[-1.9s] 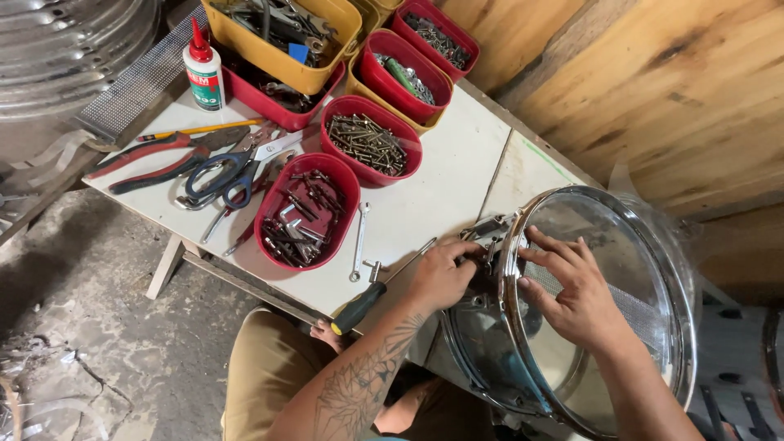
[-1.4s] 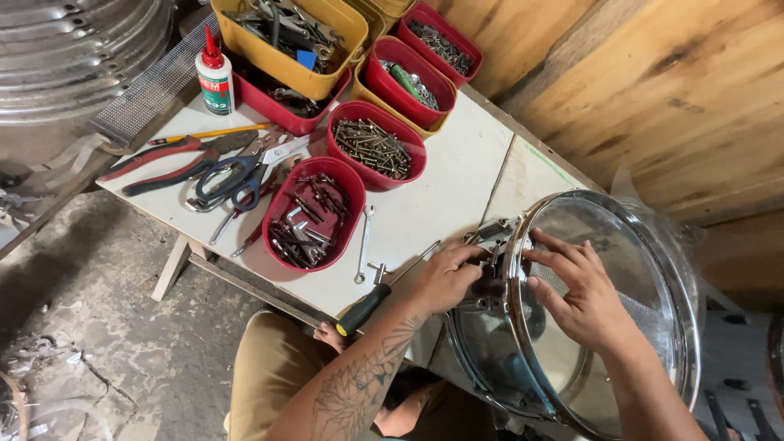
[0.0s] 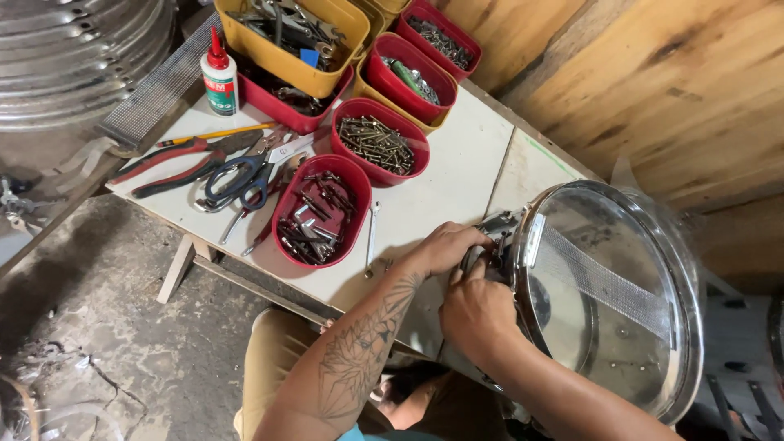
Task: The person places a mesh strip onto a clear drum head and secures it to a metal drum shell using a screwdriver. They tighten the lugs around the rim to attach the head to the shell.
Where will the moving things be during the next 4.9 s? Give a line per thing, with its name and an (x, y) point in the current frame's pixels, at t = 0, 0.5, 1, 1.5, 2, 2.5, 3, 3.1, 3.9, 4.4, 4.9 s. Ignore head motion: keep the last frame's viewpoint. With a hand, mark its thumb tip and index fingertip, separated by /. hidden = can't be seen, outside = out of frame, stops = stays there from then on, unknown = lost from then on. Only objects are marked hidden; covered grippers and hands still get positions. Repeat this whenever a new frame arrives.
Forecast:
screwdriver with black and yellow handle: (392, 283) (395, 282) (398, 280) (412, 207) (408, 209) (405, 210) (407, 207) (408, 205) (409, 202) stops
left hand: (486, 238)/(492, 249) (454, 235)/(457, 223) (387, 306)/(379, 292) (378, 195)/(365, 185) (374, 188)/(368, 189) (371, 189)/(367, 193) (373, 183)/(356, 179) (373, 184)/(353, 174) (371, 175)/(365, 168) (374, 177)/(370, 166) (376, 161)/(372, 171)

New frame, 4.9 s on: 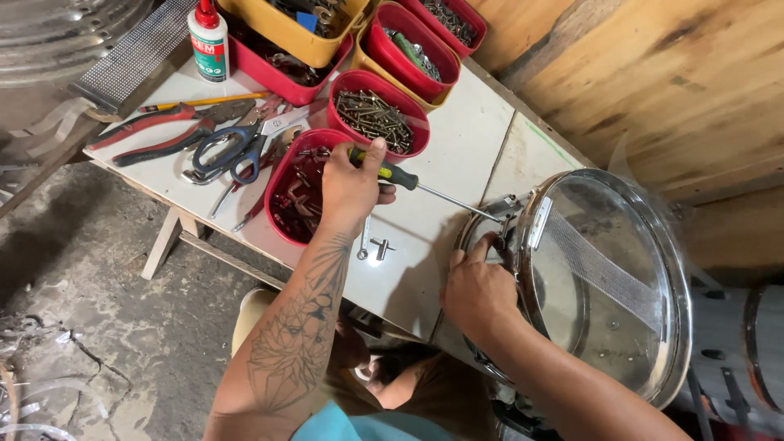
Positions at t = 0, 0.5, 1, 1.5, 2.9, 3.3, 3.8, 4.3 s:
left hand: (377, 139)/(371, 150) (374, 165)/(363, 150) (384, 160)/(368, 139) (385, 148)/(367, 133) (388, 143)/(374, 140) (384, 140)/(381, 145) (390, 133)/(376, 139) (389, 149)/(384, 126)

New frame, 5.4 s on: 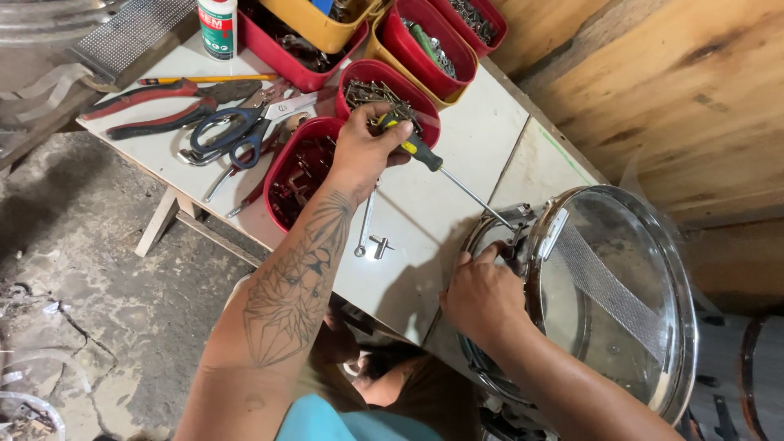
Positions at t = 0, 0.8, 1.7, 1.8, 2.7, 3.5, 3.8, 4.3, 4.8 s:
screwdriver with black and yellow handle: (434, 163) (435, 165) (439, 164) (439, 163) (441, 161) (454, 153) stops
left hand: (407, 120)/(391, 108) (402, 126)/(399, 109) (405, 132)/(398, 106) (408, 129)/(400, 106) (416, 121)/(403, 105) (435, 115)/(420, 96) (428, 122)/(420, 100) (429, 113)/(419, 102) (432, 114)/(420, 97)

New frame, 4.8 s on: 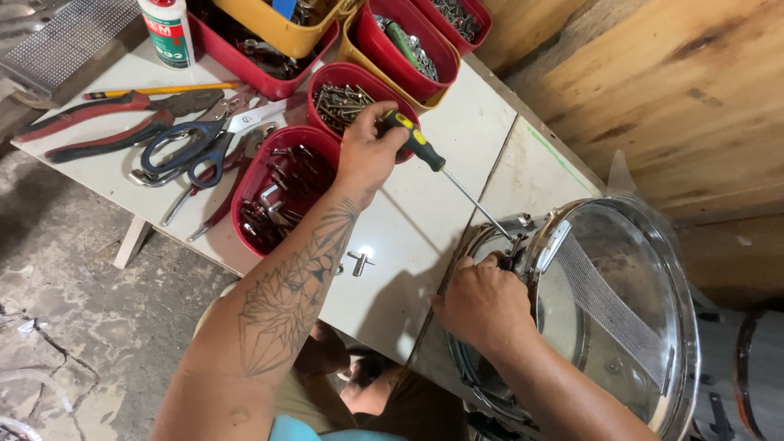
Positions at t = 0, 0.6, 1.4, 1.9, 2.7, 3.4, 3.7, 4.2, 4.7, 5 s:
screwdriver with black and yellow handle: (437, 163) (435, 166) (419, 149) (426, 234) (439, 268) (469, 281) (486, 288) (523, 304) stops
metal snare drum with clear head and mesh strip: (583, 321) (583, 322) (582, 324) (592, 326) (589, 335) (594, 343) (599, 342) (606, 342) (595, 335) (592, 335)
left hand: (410, 123)/(397, 103) (412, 120)/(406, 105) (402, 100)/(386, 72) (438, 209)/(435, 179) (452, 234)/(432, 216) (569, 247)/(539, 233) (559, 247)/(542, 238) (534, 262)/(540, 233) (524, 269)/(533, 247) (504, 357)/(509, 315)
right hand: (432, 302)/(474, 281) (430, 298)/(476, 280) (428, 293)/(468, 272) (414, 312)/(445, 281) outside (662, 417)/(642, 395) (659, 406)/(650, 395) (673, 398)/(669, 386) (673, 376)/(683, 365) (668, 322)/(679, 305)

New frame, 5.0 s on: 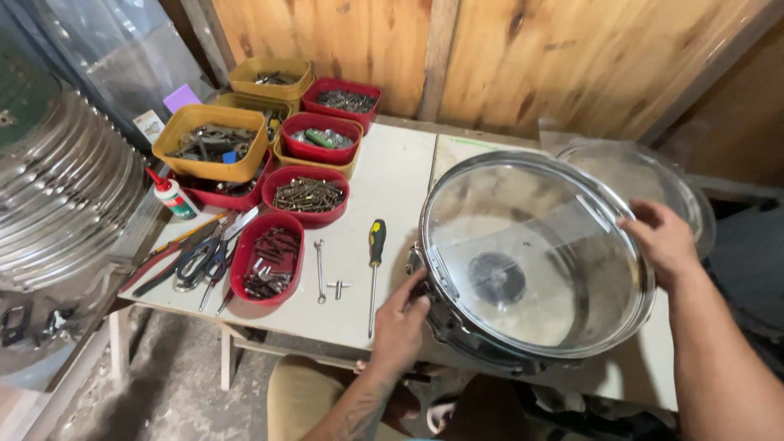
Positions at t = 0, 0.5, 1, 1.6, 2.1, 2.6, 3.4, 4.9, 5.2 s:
metal snare drum with clear head and mesh strip: (533, 261) (510, 249) (508, 247) (504, 238) (509, 237) (518, 232) stops
left hand: (425, 298)/(424, 268) (446, 360)/(436, 316) (397, 234)/(383, 225) (427, 249)/(403, 240) (423, 243)/(396, 235) (422, 241)/(394, 237) (424, 243)/(398, 238) (473, 343)/(460, 343) (480, 341)/(469, 326)
right hand: (620, 222)/(630, 203) (567, 154)/(584, 138) (619, 327)/(618, 314) (597, 269)/(600, 260) (593, 275)/(600, 262) (495, 334)/(497, 302) (488, 336)/(497, 305) (491, 322)/(501, 307) (492, 323)/(501, 307)

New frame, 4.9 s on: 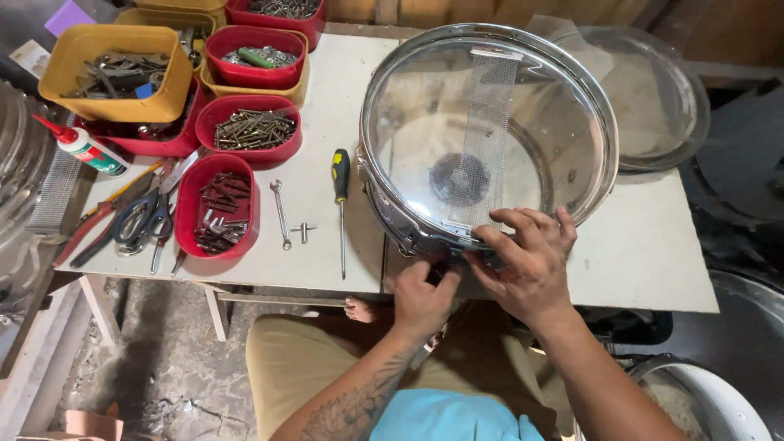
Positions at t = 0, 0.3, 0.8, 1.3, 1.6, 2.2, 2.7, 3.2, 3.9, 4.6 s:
left hand: (451, 274)/(438, 276) (459, 271)/(447, 257) (461, 262)/(455, 264) (463, 259)/(462, 269) (464, 257)/(460, 268) (462, 260)/(458, 265) (464, 264)/(458, 266) (466, 257)/(456, 254) (465, 259)/(456, 259) (454, 262)/(455, 257)
right hand: (466, 252)/(476, 234) (467, 252)/(476, 234) (468, 252)/(475, 233) (469, 253)/(477, 233) (471, 255)/(483, 225) (462, 256)/(468, 226) (478, 250)/(467, 229) (484, 250)/(471, 227) (488, 255)/(470, 224) (484, 255)/(469, 212)

